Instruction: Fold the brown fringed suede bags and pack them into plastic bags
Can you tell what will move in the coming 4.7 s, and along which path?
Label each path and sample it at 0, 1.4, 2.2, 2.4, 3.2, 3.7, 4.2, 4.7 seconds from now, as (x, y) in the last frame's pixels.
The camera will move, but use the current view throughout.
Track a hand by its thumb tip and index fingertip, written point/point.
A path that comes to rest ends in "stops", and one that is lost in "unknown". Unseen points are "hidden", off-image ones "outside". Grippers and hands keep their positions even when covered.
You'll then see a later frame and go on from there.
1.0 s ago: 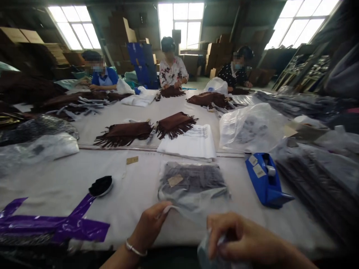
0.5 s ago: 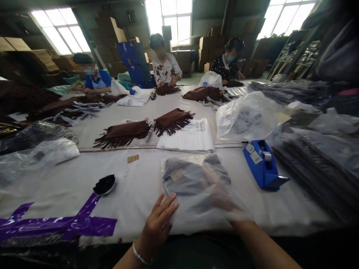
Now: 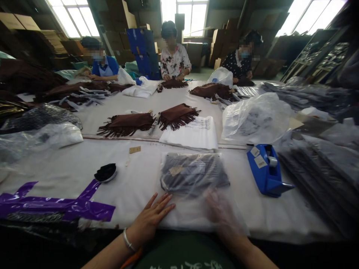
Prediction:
plastic bag with suede bag inside: (194, 179) (192, 188) (192, 186) (192, 186) (197, 189) (192, 187) (186, 188) (185, 193)
piece of clear tape: hidden hidden hidden (287, 185) (315, 186) (196, 167) hidden hidden
left hand: (154, 217)/(176, 206) (160, 179)/(158, 174) (188, 186)/(183, 184) (188, 186)/(183, 184) (188, 188)/(183, 186) (187, 188)/(182, 187) (167, 186)/(165, 183) (161, 182)/(159, 185)

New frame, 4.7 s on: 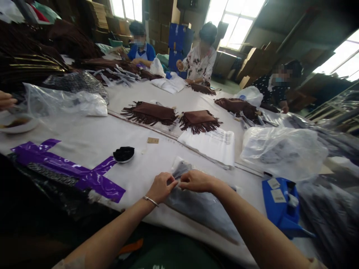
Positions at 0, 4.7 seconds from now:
left hand: (177, 182)/(174, 184) (209, 168)/(207, 167)

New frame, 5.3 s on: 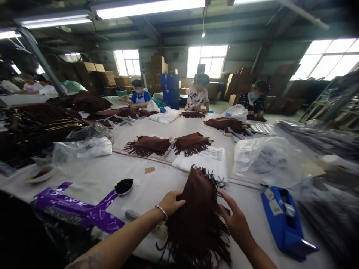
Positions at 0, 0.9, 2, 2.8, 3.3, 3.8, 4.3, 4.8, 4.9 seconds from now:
brown fringed suede bag: (197, 213) (201, 175) (202, 213) (205, 227) (207, 229) (204, 225) (195, 221) stops
left hand: (186, 201)/(188, 199) (176, 165)/(177, 163) (163, 230)/(167, 224) (159, 212)/(161, 212) (156, 205)/(155, 207) (160, 203)/(157, 207) (160, 259)/(165, 251) (165, 214)/(177, 224) (170, 211)/(177, 216)
right hand: (221, 205)/(218, 192) (225, 172)/(224, 170) (194, 223)/(189, 205) (165, 265)/(164, 250) (176, 251)/(165, 245) (182, 250)/(167, 247) (166, 239)/(162, 234) (177, 226)/(172, 220) (173, 239)/(167, 232)

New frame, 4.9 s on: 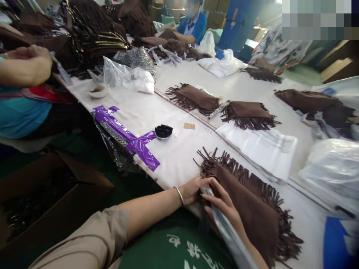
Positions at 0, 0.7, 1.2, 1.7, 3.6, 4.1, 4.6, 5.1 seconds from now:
brown fringed suede bag: (248, 205) (255, 207) (255, 211) (255, 209) hidden hidden (257, 200) (264, 203)
left hand: (213, 180)/(217, 187) (216, 172)/(217, 173) (222, 172)/(224, 168) (213, 156)/(220, 159) unknown
right hand: (210, 206)/(205, 197) (223, 231)/(214, 214) (217, 212)/(207, 189) (222, 218)/(211, 195) unknown

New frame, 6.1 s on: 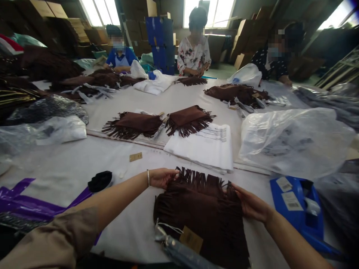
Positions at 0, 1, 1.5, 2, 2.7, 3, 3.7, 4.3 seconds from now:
brown fringed suede bag: (201, 217) (201, 240) (207, 230) (207, 228) (207, 231) (207, 223) (204, 226) (204, 226)
left hand: (179, 171)/(179, 178) (152, 205)/(161, 204) (152, 208)/(150, 198) (154, 217)/(152, 217) (151, 236)/(156, 232) (142, 217)/(143, 219) (178, 211)/(183, 197) (175, 204)/(180, 193)
right hand: (232, 186)/(222, 192) (236, 219)/(224, 204) (186, 219)/(185, 199) (184, 221)/(184, 203) (170, 221)/(166, 200) (153, 215)/(152, 212) (198, 244)/(186, 231) (247, 224)/(241, 214)

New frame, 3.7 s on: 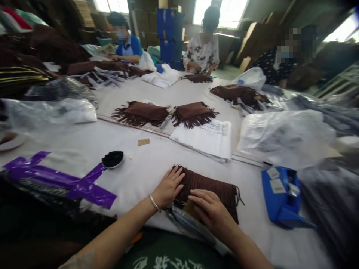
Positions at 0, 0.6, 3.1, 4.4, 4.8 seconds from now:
brown fringed suede bag: (205, 198) (206, 199) (207, 190) stops
translucent printed plastic bag: hidden hidden (216, 135) (242, 157) (233, 138)
left hand: (183, 186)/(188, 175) (182, 177)/(187, 170) (202, 137)/(197, 134) (223, 169)/(234, 164) (186, 146)/(189, 137)
right hand: (201, 207)/(191, 198) (240, 198)/(236, 192) (244, 187)/(239, 181) (236, 171)/(228, 166) (275, 176)/(273, 169)

